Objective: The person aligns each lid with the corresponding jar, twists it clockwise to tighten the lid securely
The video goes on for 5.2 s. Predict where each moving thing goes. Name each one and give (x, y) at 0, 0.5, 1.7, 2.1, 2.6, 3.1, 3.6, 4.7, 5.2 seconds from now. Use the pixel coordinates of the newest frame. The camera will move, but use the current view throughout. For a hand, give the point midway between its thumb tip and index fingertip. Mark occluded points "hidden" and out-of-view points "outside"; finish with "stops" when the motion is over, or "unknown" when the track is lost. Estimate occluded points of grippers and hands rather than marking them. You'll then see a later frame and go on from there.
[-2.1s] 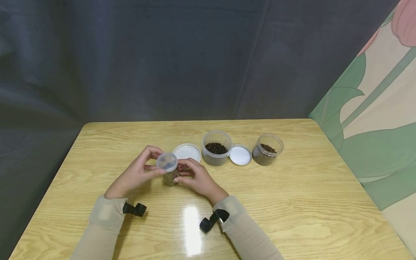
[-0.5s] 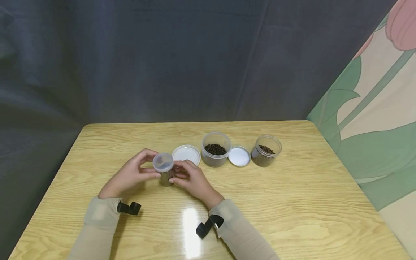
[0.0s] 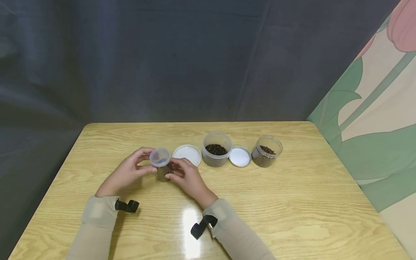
tall narrow spice jar with translucent lid: (162, 165) (158, 159) (154, 150) stops
left hand: (162, 160) (158, 155) (153, 146) (152, 146) (152, 146) (150, 144) (145, 142) (189, 151) (193, 155)
right hand: (172, 168) (168, 162) (164, 153) (164, 153) (168, 156) (178, 160) (206, 156) (236, 146) (232, 148)

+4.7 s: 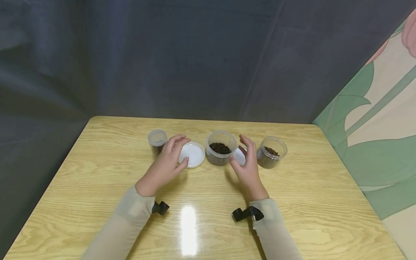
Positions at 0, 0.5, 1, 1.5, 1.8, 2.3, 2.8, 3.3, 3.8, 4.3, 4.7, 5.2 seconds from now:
wide clear jar of dark peppercorns: (221, 148) (221, 148) (220, 148) (221, 148) (221, 148) (220, 148) (219, 149) (219, 150) (217, 153) (214, 156) (211, 159) (211, 162)
left hand: (193, 149) (197, 153) (197, 154) (197, 155) (197, 154) (198, 157) (199, 160) (200, 156) (201, 150) (198, 145) (197, 144) (197, 148)
right hand: (241, 146) (236, 148) (231, 150) (230, 150) (230, 150) (230, 150) (229, 152) (228, 153) (227, 156) (223, 159) (222, 161) (220, 163)

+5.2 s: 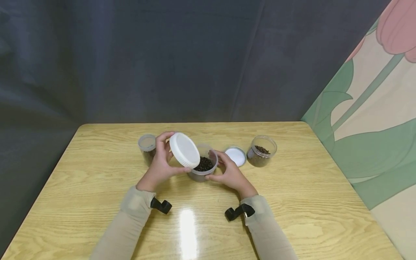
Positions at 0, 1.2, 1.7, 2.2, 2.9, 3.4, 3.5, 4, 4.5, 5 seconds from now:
large white screw lid: (185, 150) (195, 157) (196, 157) (197, 158) (199, 159) stops
left hand: (187, 150) (196, 159) (197, 159) (198, 161) (200, 159) (202, 160) (202, 160) (199, 159) (198, 159) (197, 156)

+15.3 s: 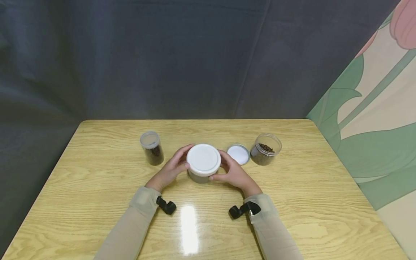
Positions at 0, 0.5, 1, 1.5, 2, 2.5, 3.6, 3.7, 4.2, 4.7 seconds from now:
large white screw lid: (203, 159) (203, 159) (203, 159) (204, 159) (204, 159) (204, 159) (203, 159) (203, 157) (202, 153) (203, 149)
wide clear jar of dark peppercorns: (203, 166) (203, 166) (203, 165) (203, 166) (203, 165) (203, 165) (203, 165) (203, 164) (202, 159) (203, 155)
right hand: (214, 164) (214, 164) (214, 164) (214, 164) (214, 164) (214, 164) (214, 164) (214, 163) (215, 159) (215, 155)

